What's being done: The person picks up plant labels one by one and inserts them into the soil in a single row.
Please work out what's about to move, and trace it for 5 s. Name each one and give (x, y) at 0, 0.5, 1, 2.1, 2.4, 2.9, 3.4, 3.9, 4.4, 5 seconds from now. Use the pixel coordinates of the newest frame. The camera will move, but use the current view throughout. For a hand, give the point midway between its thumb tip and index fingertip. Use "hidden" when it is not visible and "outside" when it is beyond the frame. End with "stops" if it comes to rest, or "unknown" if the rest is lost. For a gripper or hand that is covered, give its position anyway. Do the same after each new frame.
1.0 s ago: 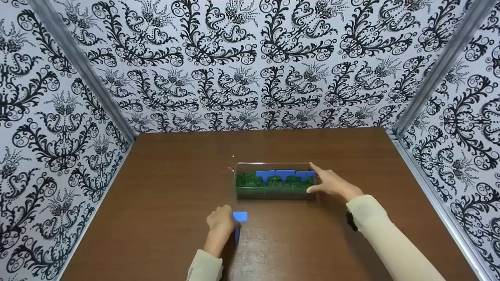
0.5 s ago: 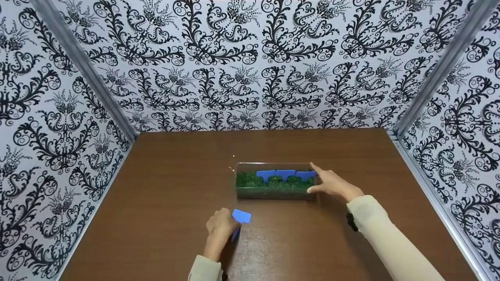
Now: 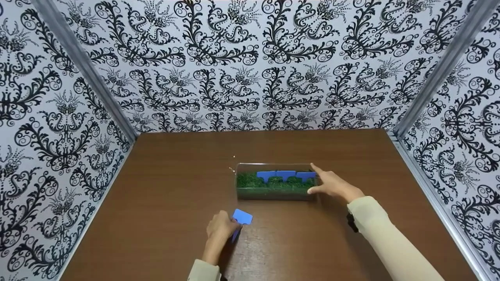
blue T-shaped plant label: (242, 219) (244, 217) (242, 214) (237, 205) (236, 204) (232, 197) (231, 192) (231, 186) (232, 178) (234, 172)
left hand: (236, 229) (240, 227) (238, 222) (236, 213) (234, 211) (232, 206) (231, 200) (231, 193) (232, 184) (234, 178)

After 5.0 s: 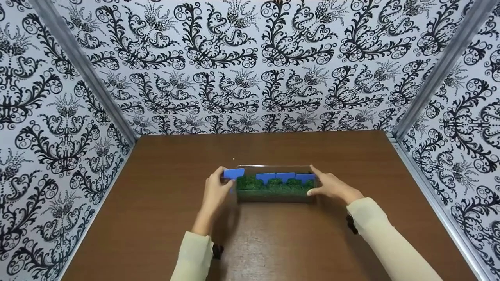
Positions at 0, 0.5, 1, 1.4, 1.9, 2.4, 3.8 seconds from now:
blue T-shaped plant label: (234, 174) (237, 172) (240, 171) (242, 170) (243, 171) (245, 173) (247, 178)
left hand: (234, 180) (237, 178) (240, 177) (242, 176) (244, 176) (246, 177) (246, 180)

